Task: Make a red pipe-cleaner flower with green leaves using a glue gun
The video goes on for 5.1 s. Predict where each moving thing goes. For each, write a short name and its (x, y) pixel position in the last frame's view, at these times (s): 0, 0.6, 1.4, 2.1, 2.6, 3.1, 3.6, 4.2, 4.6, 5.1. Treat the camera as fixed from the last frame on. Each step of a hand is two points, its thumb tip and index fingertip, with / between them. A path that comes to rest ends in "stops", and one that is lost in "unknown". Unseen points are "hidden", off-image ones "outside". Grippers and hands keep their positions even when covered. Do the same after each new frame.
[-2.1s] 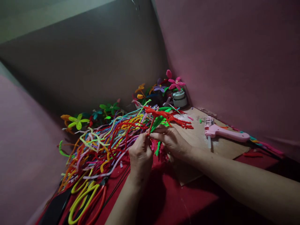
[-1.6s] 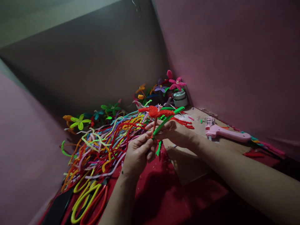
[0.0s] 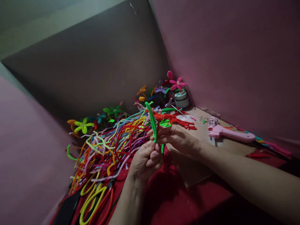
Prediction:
left hand: (158, 143)/(158, 148) (157, 143)/(157, 138) (156, 139)/(156, 144) (156, 137)/(160, 142) (158, 143)/(157, 136) (155, 144)/(159, 141) unknown
right hand: (159, 142)/(155, 139) (157, 135)/(157, 134) (156, 136)/(155, 136) (157, 136)/(155, 136) (157, 137)/(159, 138) (156, 136)/(157, 141) (155, 137)/(154, 139) (160, 144)/(155, 141) (157, 142)/(155, 139) (157, 139)/(159, 136)

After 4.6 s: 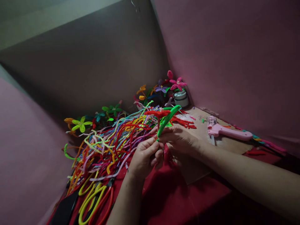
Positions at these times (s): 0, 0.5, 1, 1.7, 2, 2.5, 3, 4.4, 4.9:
left hand: (160, 143)/(163, 147) (159, 142)/(158, 139) (157, 138)/(158, 146) (158, 144)/(161, 150) (158, 141)/(162, 148) (156, 139)/(157, 146) (157, 137)/(158, 146) (159, 140)/(162, 145) (159, 137)/(160, 145)

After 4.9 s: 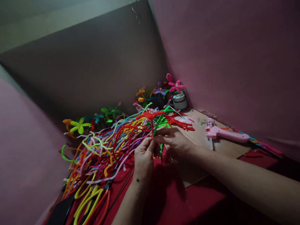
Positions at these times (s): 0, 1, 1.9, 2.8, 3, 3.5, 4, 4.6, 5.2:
red pipe-cleaner flower with green leaf: (152, 122) (158, 119) (155, 119) (154, 120) (155, 119) (156, 121) (160, 123) (155, 120) (157, 120)

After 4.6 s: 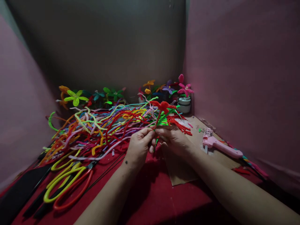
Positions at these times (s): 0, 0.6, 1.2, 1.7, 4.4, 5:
red pipe-cleaner flower with green leaf: (161, 113) (163, 113) (163, 115) (162, 114) (168, 112) (168, 114)
right hand: (157, 131)/(151, 130) (158, 131)/(153, 127) (157, 132)/(155, 128) (152, 134)/(150, 131) (161, 126)/(159, 127) (161, 125)/(161, 125)

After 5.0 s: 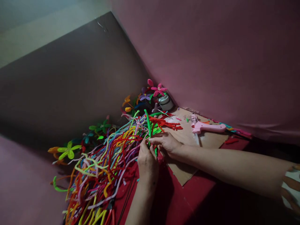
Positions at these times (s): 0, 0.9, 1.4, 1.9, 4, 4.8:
red pipe-cleaner flower with green leaf: (151, 125) (147, 128) (145, 127) (150, 128) (146, 129) (148, 128)
left hand: (151, 146)/(148, 139) (149, 146)/(150, 148) (147, 148)/(148, 149) (149, 148)/(148, 145) (148, 148)/(150, 153) (146, 149)/(151, 153)
right hand: (148, 140)/(149, 140) (147, 146)/(144, 145) (149, 147)/(145, 144) (148, 144)/(147, 145) unknown

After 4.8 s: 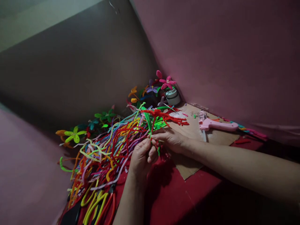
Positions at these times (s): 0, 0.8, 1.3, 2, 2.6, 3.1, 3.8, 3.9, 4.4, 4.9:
left hand: (151, 139)/(155, 144) (157, 144)/(156, 143) (151, 138)/(153, 143) (152, 138)/(155, 144) (152, 142)/(154, 146) (152, 139)/(154, 146) (157, 142)/(157, 146) (156, 143)/(156, 145) (156, 141)/(159, 145) (153, 140)/(155, 145)

